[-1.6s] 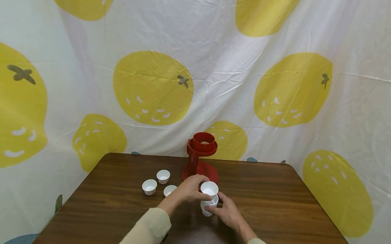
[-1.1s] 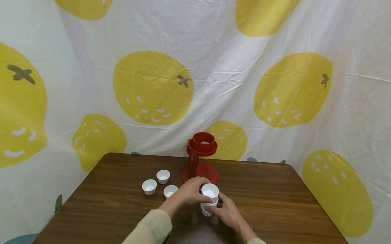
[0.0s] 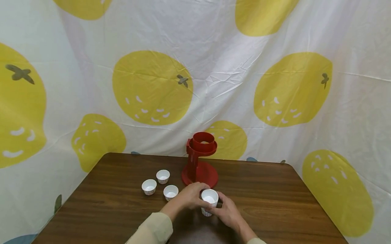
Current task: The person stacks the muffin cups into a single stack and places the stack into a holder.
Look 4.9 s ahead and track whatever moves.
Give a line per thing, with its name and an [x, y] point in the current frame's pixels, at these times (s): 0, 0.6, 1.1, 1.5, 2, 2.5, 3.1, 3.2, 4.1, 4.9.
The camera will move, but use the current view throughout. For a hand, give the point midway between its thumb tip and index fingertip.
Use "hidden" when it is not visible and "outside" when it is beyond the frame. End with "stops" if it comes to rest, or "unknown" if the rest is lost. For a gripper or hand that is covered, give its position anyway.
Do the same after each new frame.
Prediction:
left hand: [212, 195] [211, 196] [211, 195] [206, 192] [200, 190] [194, 187] [189, 181] [188, 181] [175, 179] [173, 185]

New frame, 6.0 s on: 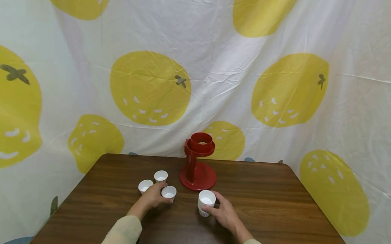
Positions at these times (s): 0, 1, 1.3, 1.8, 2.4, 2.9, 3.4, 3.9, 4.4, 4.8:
white fluted muffin cup: [169, 193] [169, 192] [169, 190] [174, 187] [181, 185] [186, 184] [191, 183] [196, 183] [202, 184] [205, 187]
left hand: [174, 190] [174, 187] [174, 186] [179, 183] [186, 182] [191, 180] [195, 180] [200, 179] [205, 181] [208, 183]

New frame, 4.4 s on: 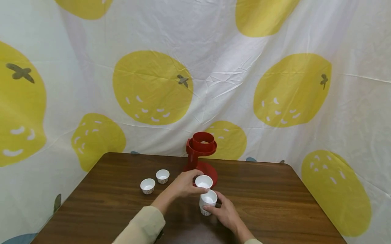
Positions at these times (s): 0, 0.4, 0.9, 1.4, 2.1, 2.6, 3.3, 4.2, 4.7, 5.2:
white fluted muffin cup: [203, 183] [207, 186] [209, 189] [209, 191] [209, 195] stops
left hand: [207, 180] [210, 182] [212, 187] [212, 188] [211, 193] [211, 196] [210, 188] [197, 181] [190, 178] [181, 171]

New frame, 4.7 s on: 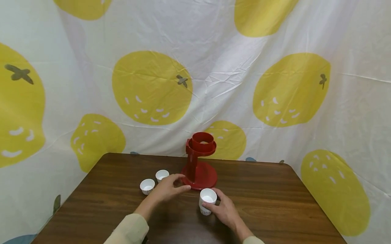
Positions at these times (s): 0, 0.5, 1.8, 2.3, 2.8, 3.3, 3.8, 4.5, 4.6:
white fluted muffin cup: [147, 186] [147, 186] [147, 186] [147, 186] [147, 186] [146, 184] [143, 183] [148, 177] [150, 176]
left hand: [190, 178] [181, 171] [152, 171] [150, 177] [152, 180] [152, 181] [149, 179] [156, 174] [157, 173]

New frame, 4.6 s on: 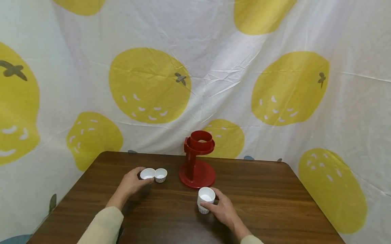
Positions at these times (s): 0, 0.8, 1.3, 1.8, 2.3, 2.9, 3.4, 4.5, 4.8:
white fluted muffin cup: [148, 176] [160, 172] [168, 171] [179, 171] [191, 174] [200, 179] [206, 184] [207, 195] [207, 195]
left hand: [155, 172] [165, 169] [173, 168] [184, 168] [194, 171] [203, 175] [209, 180] [211, 191] [210, 191]

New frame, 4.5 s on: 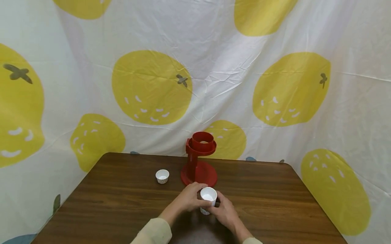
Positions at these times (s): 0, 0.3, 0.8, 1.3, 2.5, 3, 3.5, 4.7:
left hand: [212, 192] [211, 192] [208, 186] [199, 179] [176, 170] [169, 170] stops

